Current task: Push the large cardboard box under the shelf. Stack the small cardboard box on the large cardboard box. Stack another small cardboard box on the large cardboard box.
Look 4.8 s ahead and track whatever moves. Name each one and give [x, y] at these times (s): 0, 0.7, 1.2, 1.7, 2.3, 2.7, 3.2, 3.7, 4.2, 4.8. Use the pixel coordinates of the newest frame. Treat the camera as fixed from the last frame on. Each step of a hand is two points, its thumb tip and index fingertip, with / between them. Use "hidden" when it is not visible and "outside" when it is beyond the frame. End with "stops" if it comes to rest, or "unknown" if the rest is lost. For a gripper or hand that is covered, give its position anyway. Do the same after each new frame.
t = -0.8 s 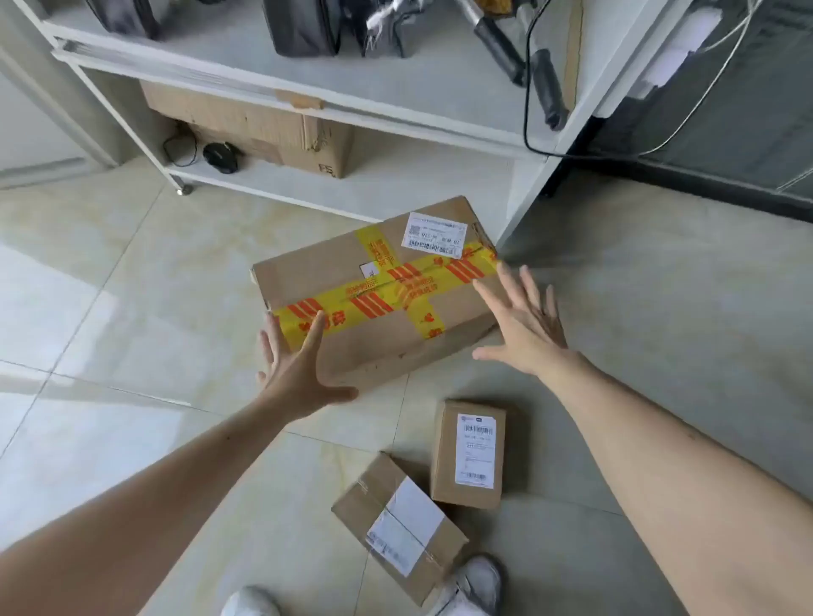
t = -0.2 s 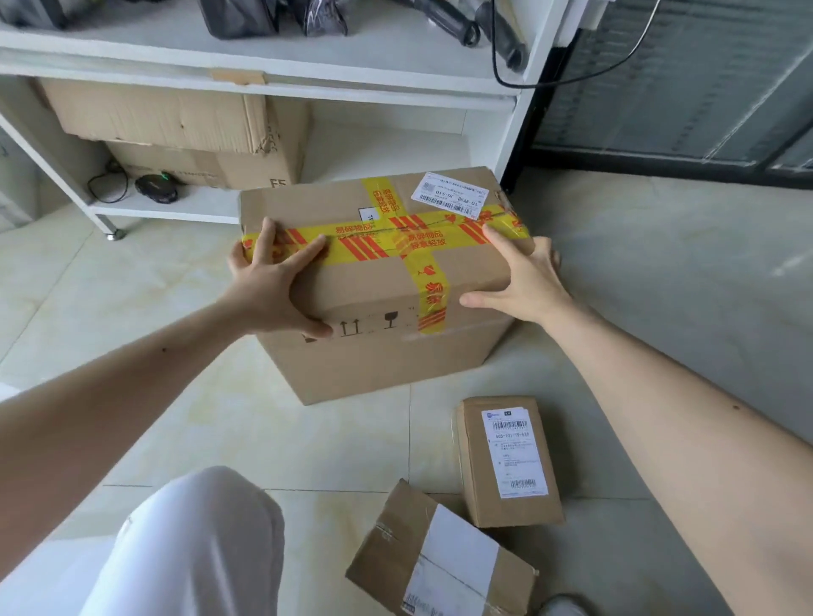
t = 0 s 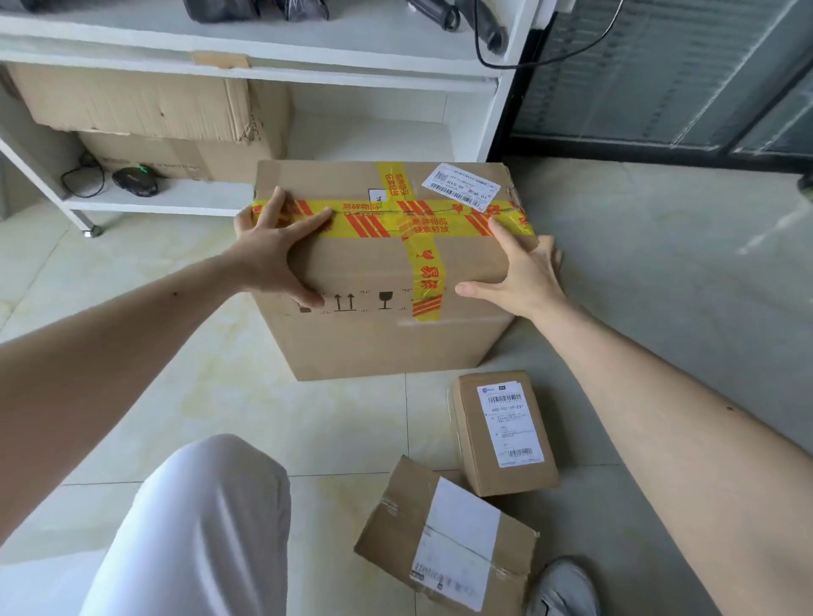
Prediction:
large cardboard box with yellow tape: [389, 267] [392, 290] stops
small cardboard box with clear tape and wide label: [447, 540] [447, 540] [441, 546] [394, 469] [359, 331] [316, 170] [321, 179] [332, 177] stops
small cardboard box with blue print: [504, 432] [504, 432] [504, 432] [504, 432] [504, 432] [504, 432] [504, 432] [504, 432] [502, 434] [641, 369]
left hand: [324, 308]/[330, 210] [337, 305]/[290, 195] [413, 521]/[405, 543] [379, 455]/[336, 458] [324, 356]/[268, 300] [281, 162]/[261, 131] [303, 143]/[269, 89] [583, 253]/[575, 228] [492, 420]/[460, 420] [642, 370]/[598, 336]
right hand: [456, 285]/[496, 215] [476, 311]/[535, 249] [412, 495]/[436, 478] [397, 429]/[402, 423] [378, 278]/[402, 246] [346, 98]/[368, 105] [357, 106]/[394, 113] [609, 230]/[621, 233] [529, 414]/[551, 411] [689, 357]/[684, 370]

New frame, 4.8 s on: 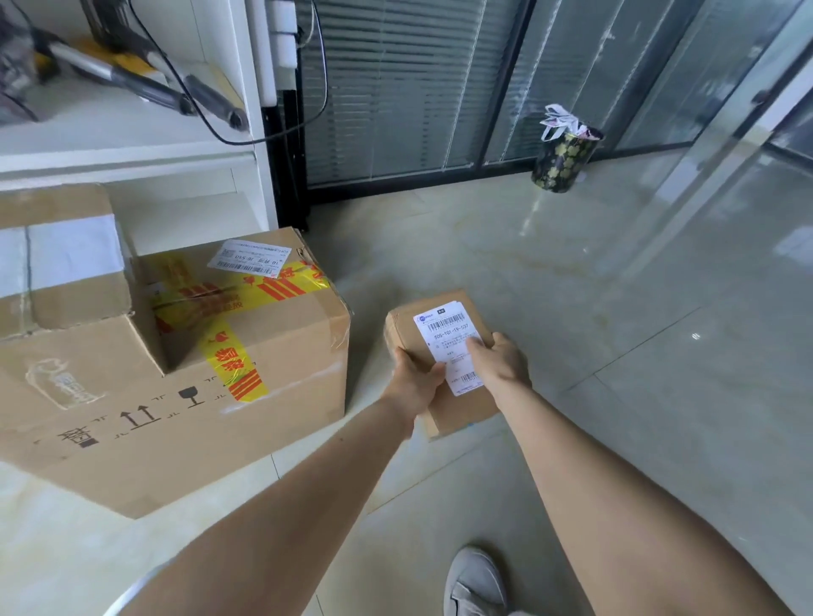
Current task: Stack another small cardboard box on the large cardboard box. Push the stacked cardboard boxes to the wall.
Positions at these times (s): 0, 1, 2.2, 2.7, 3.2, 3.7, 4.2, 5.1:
large cardboard box with yellow tape: [191, 378] [191, 378] [205, 399] [225, 391] [340, 357] [406, 312] [430, 254] [406, 170]
small cardboard box with clear tape and wide label: [70, 292] [70, 292] [70, 292] [70, 292] [281, 244] [371, 207] [405, 164] [383, 103]
small cardboard box with blue print: [447, 362] [233, 245] [235, 246] [235, 246] [395, 229] [463, 201] [480, 150] [439, 92]
left hand: [442, 364]/[410, 348] [201, 241]/[166, 217] [69, 470]/[27, 354] [103, 442]/[66, 335] [252, 374]/[219, 274] [324, 315]/[310, 226] [360, 246]/[351, 178] [360, 169]/[346, 108]
right hand: [473, 339]/[477, 350] [265, 202]/[285, 211] [292, 360]/[303, 265] [319, 365]/[322, 274] [424, 351]/[437, 274] [481, 321]/[499, 263] [495, 270]/[508, 232] [452, 172]/[458, 128]

